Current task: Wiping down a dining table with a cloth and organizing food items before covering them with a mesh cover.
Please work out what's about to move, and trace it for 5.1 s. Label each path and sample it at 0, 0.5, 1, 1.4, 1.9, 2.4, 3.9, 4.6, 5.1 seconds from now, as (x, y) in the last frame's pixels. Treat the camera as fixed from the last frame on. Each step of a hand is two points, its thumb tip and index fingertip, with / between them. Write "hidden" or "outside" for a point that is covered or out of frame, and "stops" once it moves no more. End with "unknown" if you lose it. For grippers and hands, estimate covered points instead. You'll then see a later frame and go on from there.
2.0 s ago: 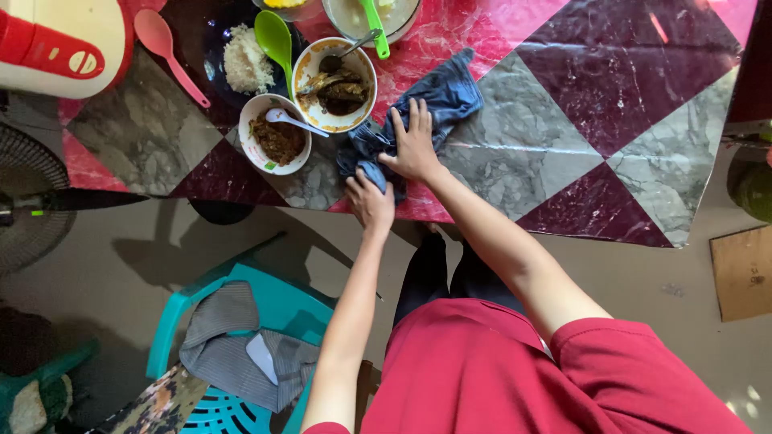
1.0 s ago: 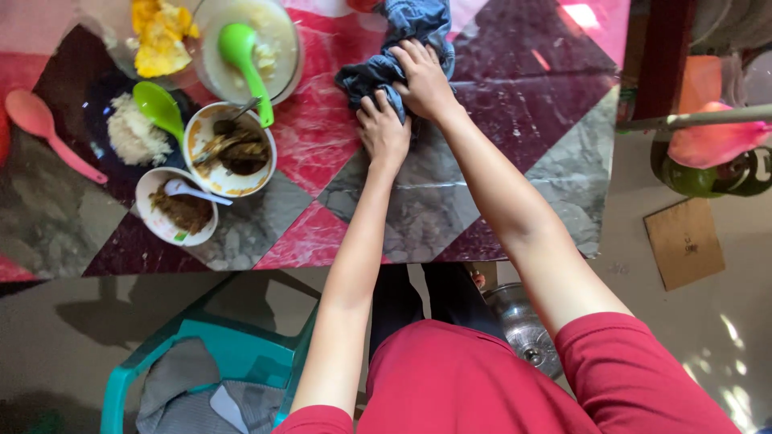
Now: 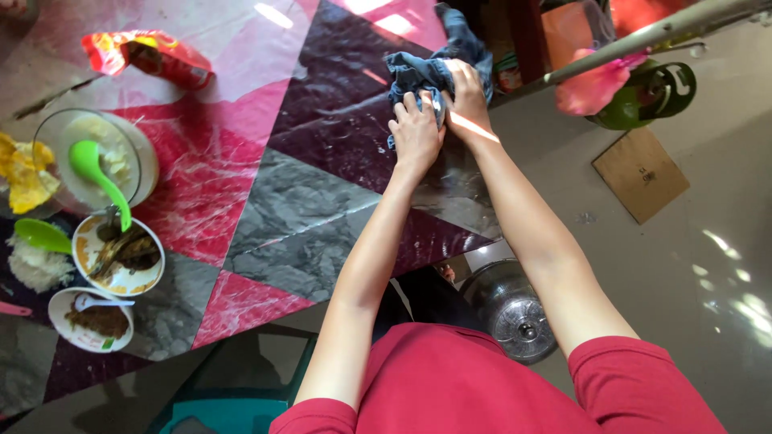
blue denim cloth: (440, 70) (448, 126) (378, 168) (254, 214) (167, 269) (184, 271) (462, 214) (383, 180) (289, 173)
left hand: (441, 124)/(422, 92) (449, 172)/(442, 136) (373, 228)/(350, 196) (275, 264)/(239, 246) (203, 320)/(170, 318) (238, 314)/(206, 316) (474, 266)/(457, 235) (383, 223)/(358, 190) (269, 205)/(231, 190)
right hand: (444, 91)/(447, 60) (464, 137)/(478, 114) (371, 190)/(374, 166) (248, 239)/(233, 217) (168, 309)/(141, 292) (199, 310)/(169, 298) (476, 226)/(479, 205) (394, 191)/(397, 164) (270, 202)/(270, 168)

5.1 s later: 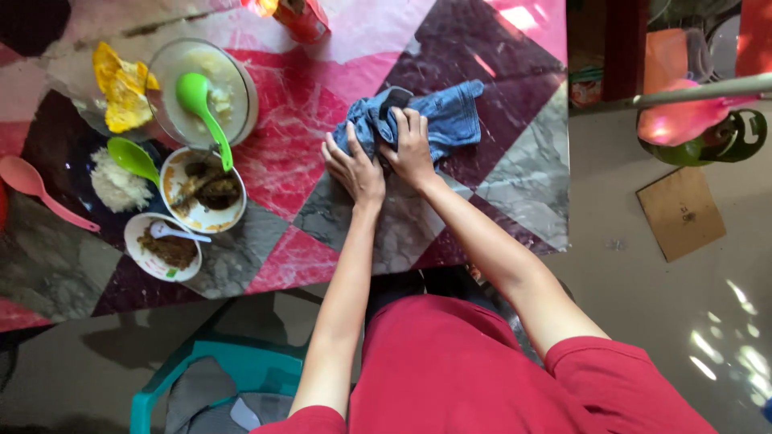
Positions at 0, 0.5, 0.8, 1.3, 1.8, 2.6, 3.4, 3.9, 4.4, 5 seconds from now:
blue denim cloth: (408, 118) (410, 87) (414, 70) (416, 70) (433, 41) (542, 44) (543, 63) (376, 165) (327, 225) (260, 260)
left hand: (375, 147)/(349, 123) (376, 82)/(367, 41) (375, 72)/(354, 35) (386, 56)/(360, 15) (418, 18)/outside (541, 26)/outside (540, 82)/(538, 44) (347, 173)/(318, 156) (302, 232)/(274, 224) (242, 269)/(215, 264)
right hand: (381, 144)/(393, 108) (387, 88)/(420, 62) (387, 69)/(400, 16) (391, 58)/(391, 21) (426, 21)/outside (558, 32)/(581, 3) (549, 95)/(561, 72) (358, 170)/(343, 152) (294, 237)/(274, 231) (231, 275)/(208, 270)

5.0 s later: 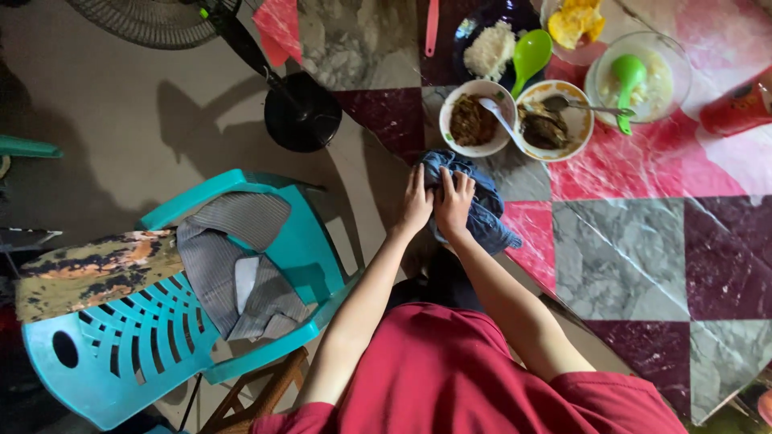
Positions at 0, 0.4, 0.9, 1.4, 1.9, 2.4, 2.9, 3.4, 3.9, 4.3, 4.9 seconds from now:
blue denim cloth: (468, 203) (412, 154) (409, 81) (401, 66) (403, 69) (402, 67) (405, 65) (401, 60) (404, 57) (413, 46) (459, 12)
pink rice paddle: (432, 24) (432, 24) (432, 24) outside (462, 10) outside outside outside stops
left hand: (431, 187)/(422, 162) (392, 142)/(379, 118) (388, 54)/(379, 31) (393, 19)/(393, 0) (394, 20)/(395, 6) (391, 18)/(393, 4) (393, 24)/(395, 2) (393, 26)/(394, 1) (393, 56)/outside (407, 29)/outside outside
right hand: (440, 186)/(442, 166) (392, 141)/(399, 119) (389, 53)/(399, 29) (436, 13)/outside (451, 50)/(443, 56) (448, 14)/(439, 10) outside outside (389, 53)/(420, 52) (403, 35)/(428, 40) (453, 8)/(477, 18)

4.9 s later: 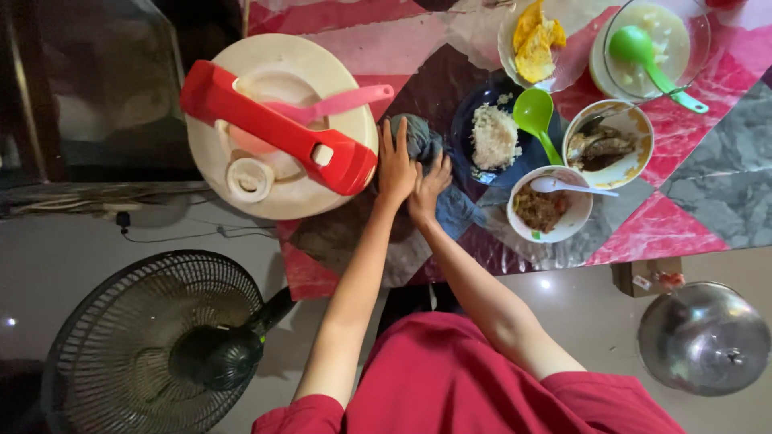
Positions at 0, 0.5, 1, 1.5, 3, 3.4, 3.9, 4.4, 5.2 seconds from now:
blue denim cloth: (432, 169) (434, 133) (414, 59) (427, 42) outside outside (393, 0) (318, 13) outside
left hand: (419, 161)/(401, 118) (445, 113)/(423, 69) (436, 64)/(427, 32) (461, 35)/(454, 16) outside outside outside outside outside
right hand: (417, 164)/(443, 150) (416, 133)/(450, 120) (380, 73)/(405, 40) (402, 56)/(437, 21) (324, 1)/outside outside (367, 10)/outside (304, 27)/outside outside

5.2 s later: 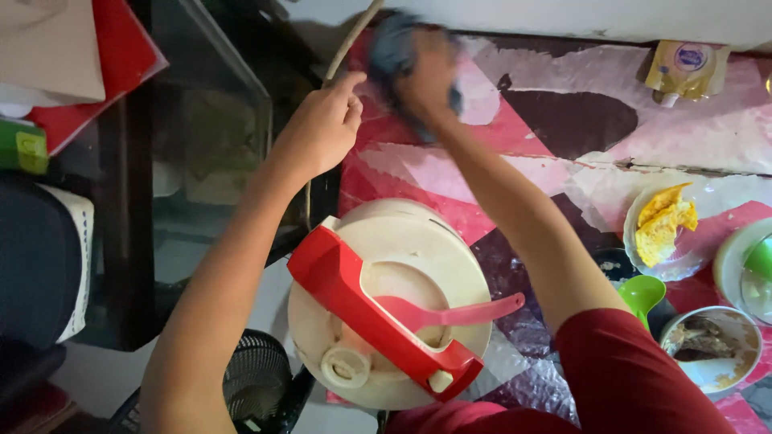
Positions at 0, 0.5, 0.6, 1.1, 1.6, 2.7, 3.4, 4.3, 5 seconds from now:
blue denim cloth: (408, 70) (505, 128) (543, 137) (562, 167) (396, 167) (394, 167) (510, 190) (504, 232) (503, 257)
left hand: (357, 104)/(361, 75) (385, 119)/(385, 78) (385, 119)/(388, 81) (383, 115)/(388, 84) (385, 123)/(390, 93) (378, 136)/(383, 107) (406, 170)/(414, 140) (525, 388)/(540, 371) (380, 353)/(380, 342)
right hand: (404, 71)/(415, 28) (498, 140)/(517, 102) (548, 147)/(577, 110) (554, 183)/(597, 166) (399, 176)/(388, 141) (392, 172)/(382, 138) (510, 206)/(532, 171) (496, 245)/(498, 217) (494, 263)/(503, 239)

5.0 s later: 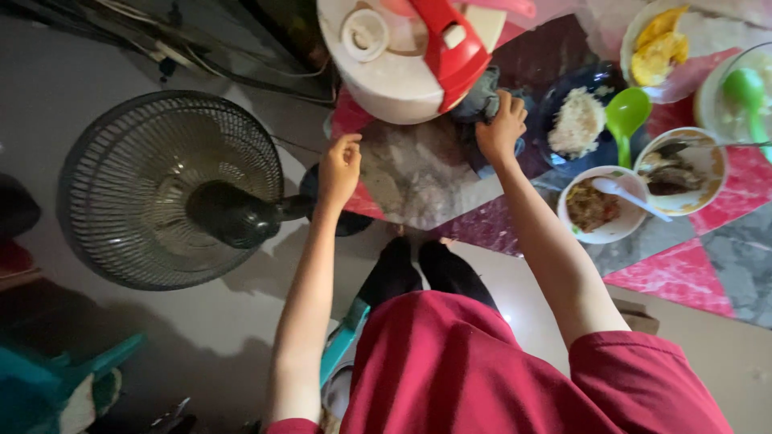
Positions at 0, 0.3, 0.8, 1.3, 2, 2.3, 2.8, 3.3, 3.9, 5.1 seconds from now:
blue denim cloth: (492, 113) (477, 133) (430, 148) (370, 147) (394, 190) (404, 192) (468, 230) (502, 270) (572, 272) (737, 208)
left hand: (357, 145)/(360, 136) (347, 155)/(349, 147) (338, 153)/(341, 146) (324, 173)/(328, 166) (381, 190)/(379, 179) (395, 204)/(392, 183) (462, 248)/(472, 226) (493, 286)/(509, 263) (569, 293)/(585, 271) (732, 228)/(742, 200)
right hand: (481, 121)/(497, 91) (465, 131)/(492, 107) (412, 155)/(439, 132) (370, 161)/(366, 130) (382, 207)/(397, 180) (396, 205)/(406, 188) (455, 244)/(482, 232) (491, 275)/(519, 267) (558, 279)/(586, 273) (721, 218)/(748, 202)

